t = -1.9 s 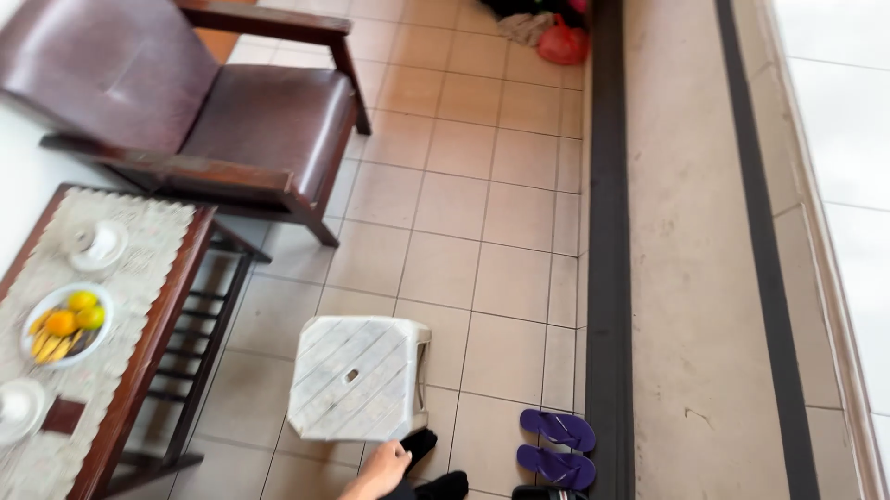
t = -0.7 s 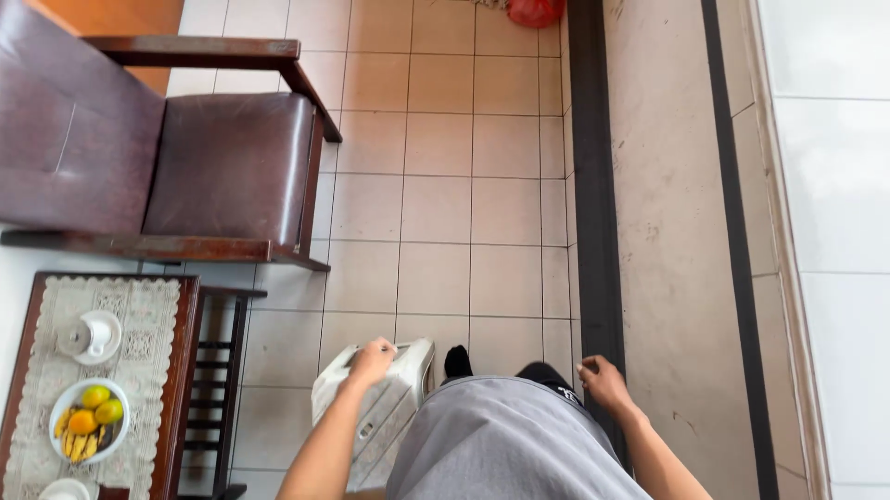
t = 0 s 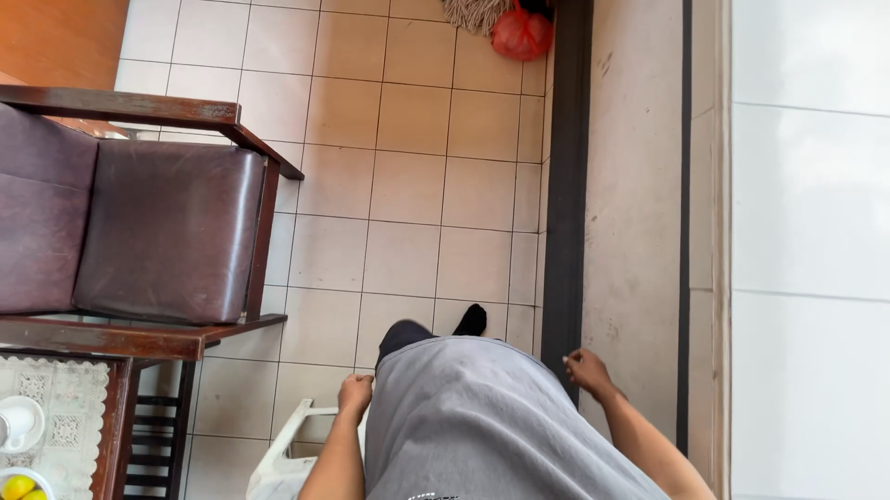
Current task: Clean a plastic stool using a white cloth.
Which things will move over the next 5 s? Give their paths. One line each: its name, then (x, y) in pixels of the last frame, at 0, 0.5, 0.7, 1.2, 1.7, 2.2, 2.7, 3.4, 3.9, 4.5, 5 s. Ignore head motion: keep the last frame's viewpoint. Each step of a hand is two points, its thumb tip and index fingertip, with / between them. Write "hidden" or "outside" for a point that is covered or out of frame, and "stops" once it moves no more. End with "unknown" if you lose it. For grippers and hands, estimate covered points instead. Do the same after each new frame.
white cloth: hidden outside outside outside outside outside outside (500, 6) (383, 102) (333, 207) (319, 289)
left hand: (373, 376)/(371, 384) (360, 270)/(357, 277) (342, 187)/(340, 197) (388, 1)/(388, 15) outside outside outside outside (424, 41)/(442, 60) (378, 191)/(377, 212) (355, 318)/(357, 324)
right hand: (563, 363)/(566, 367) (522, 178)/(526, 181) (533, 116)/(536, 121) outside outside outside outside outside (333, 95)/(334, 100) (264, 200)/(260, 218) (269, 258)/(270, 272)

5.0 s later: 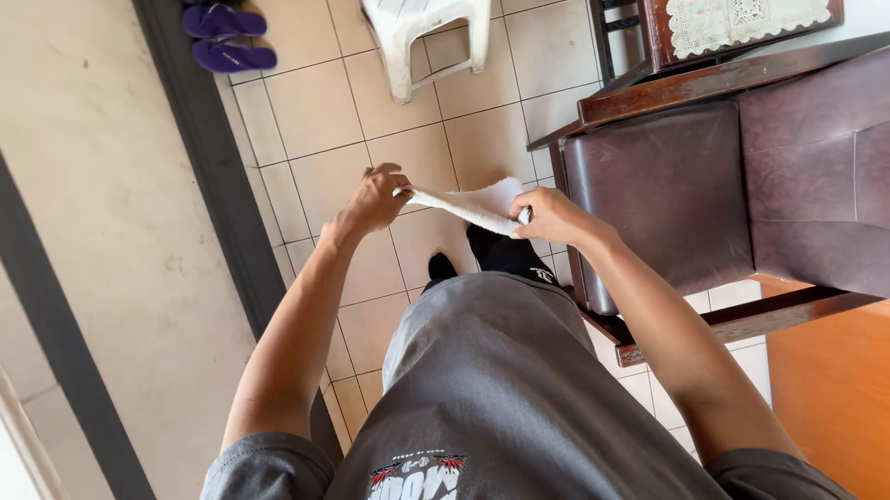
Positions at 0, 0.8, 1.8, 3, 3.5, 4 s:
white cloth: (470, 204) (477, 79) (428, 33) (389, 58) (379, 52) outside
left hand: (409, 194)/(408, 186) (472, 21)/(467, 30) outside outside outside outside
right hand: (514, 231)/(511, 216) outside/(484, 23) outside outside outside outside

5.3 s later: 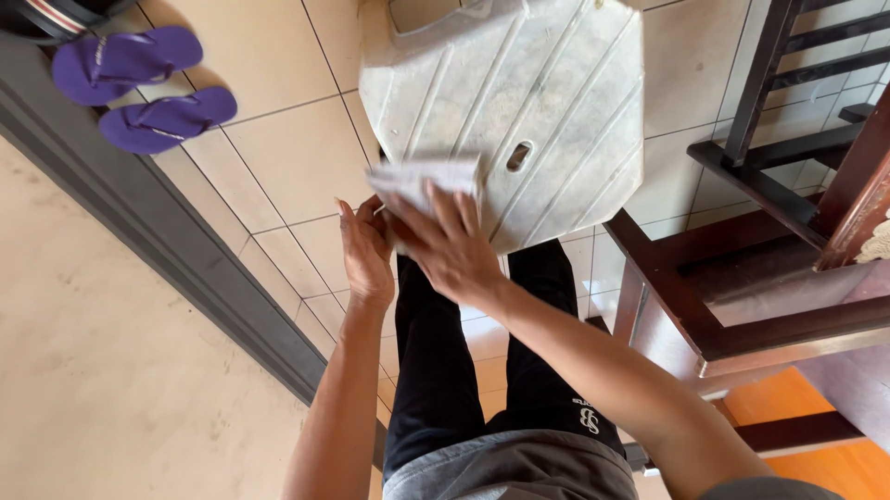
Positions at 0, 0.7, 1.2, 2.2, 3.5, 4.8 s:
white cloth: (428, 190) (477, 215) (549, 95) (518, 211) (649, 214) (569, 267)
left hand: (339, 205)/(388, 193) (411, 108)/(357, 63) (437, 111)/(371, 56) (533, 153)/(496, 56) (614, 113)/(588, 36) (593, 123)/(578, 52)
right hand: (422, 216)/(393, 188) (458, 240)/(454, 199) (494, 146)/(526, 93) (482, 227)/(506, 187) (607, 230)/(657, 217) (577, 245)/(592, 248)

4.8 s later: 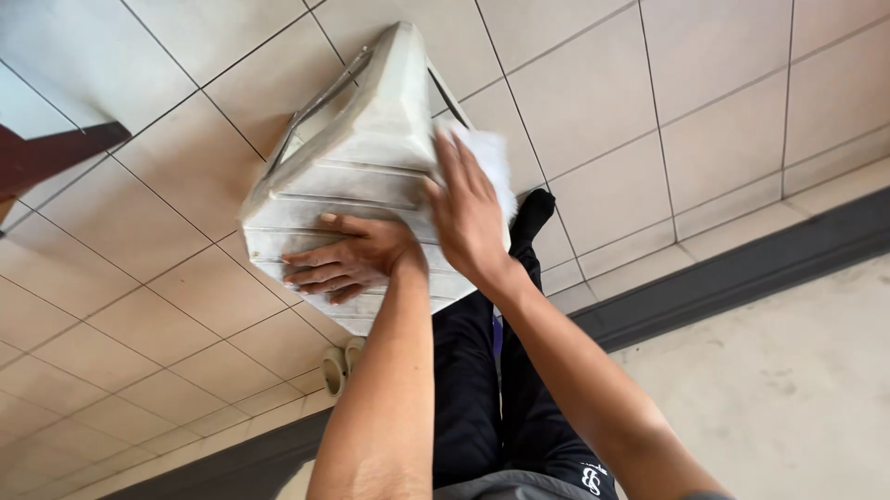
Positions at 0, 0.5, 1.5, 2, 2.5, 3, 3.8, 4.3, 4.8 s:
white cloth: (477, 169) (531, 258) (519, 170) (536, 204) (504, 153) (514, 204) (496, 173) (482, 182) (494, 183)
left hand: (319, 215)/(280, 260) (328, 223)/(290, 264) (409, 172)/(340, 186) (414, 166)/(343, 178) (418, 173)/(344, 186) (414, 165)/(338, 179) (409, 167)/(330, 184) stops
right hand: (437, 183)/(452, 136) (510, 277)/(526, 240) (522, 200)/(508, 173) (559, 238)/(530, 201) (513, 154)/(495, 150) (542, 240)/(502, 207) (529, 210)/(480, 166) (511, 241)/(472, 189) (497, 233)/(474, 174)

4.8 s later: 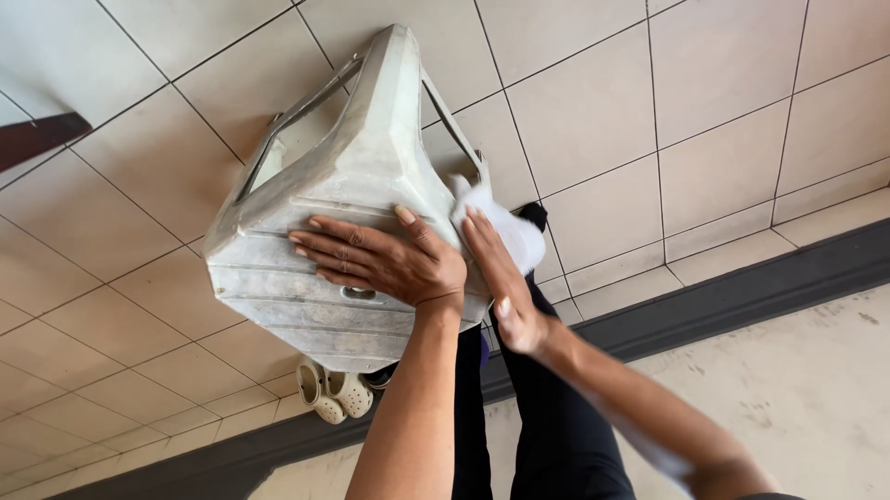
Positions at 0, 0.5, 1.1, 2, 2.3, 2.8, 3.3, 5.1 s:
white cloth: (498, 233) (400, 41) (367, 14) (386, 9) (465, 125) (440, 74) (487, 79) (215, 204)
left hand: (397, 205)/(307, 223) (401, 199)/(308, 214) (400, 183)/(310, 198) (399, 185)/(312, 197) (400, 178)/(312, 189) (401, 182)/(313, 195) (397, 190)/(310, 209) (232, 255)/(217, 243)
right hand: (499, 294)/(474, 217) (397, 53)/(358, 49) (386, 18)/(359, 40) (408, 3)/(381, 21) (468, 94)/(463, 99) (443, 67)/(442, 61) (504, 41)/(491, 35) (234, 235)/(188, 205)

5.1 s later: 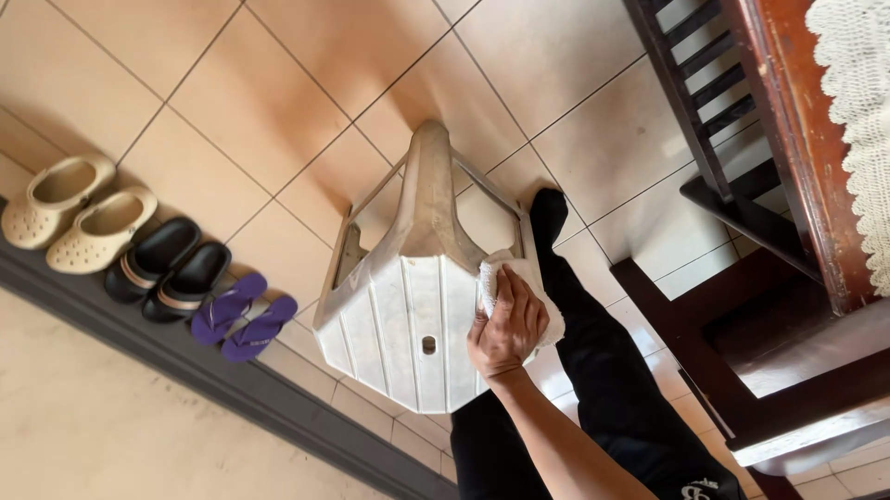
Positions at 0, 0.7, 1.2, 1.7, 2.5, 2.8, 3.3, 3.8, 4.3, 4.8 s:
white cloth: (515, 299) (499, 300) (503, 274) (524, 283) (408, 205) (402, 160) (394, 151) (392, 152) (480, 171) (493, 194)
left hand: (644, 487)/(622, 454) (404, 262)/(367, 247) (408, 252)/(364, 244) (409, 252)/(366, 245) (407, 248)/(363, 242) (407, 254)/(361, 245) (407, 250)/(370, 241) (410, 246)/(377, 241) stops
right hand: (482, 297)/(501, 270) (478, 302)/(498, 273) (480, 285)/(489, 243) (513, 293)/(516, 257) (425, 238)/(397, 209) (404, 189)/(394, 177) (403, 138)/(399, 160) (408, 141)/(400, 156) (474, 162)/(471, 154) (492, 172)/(490, 165)

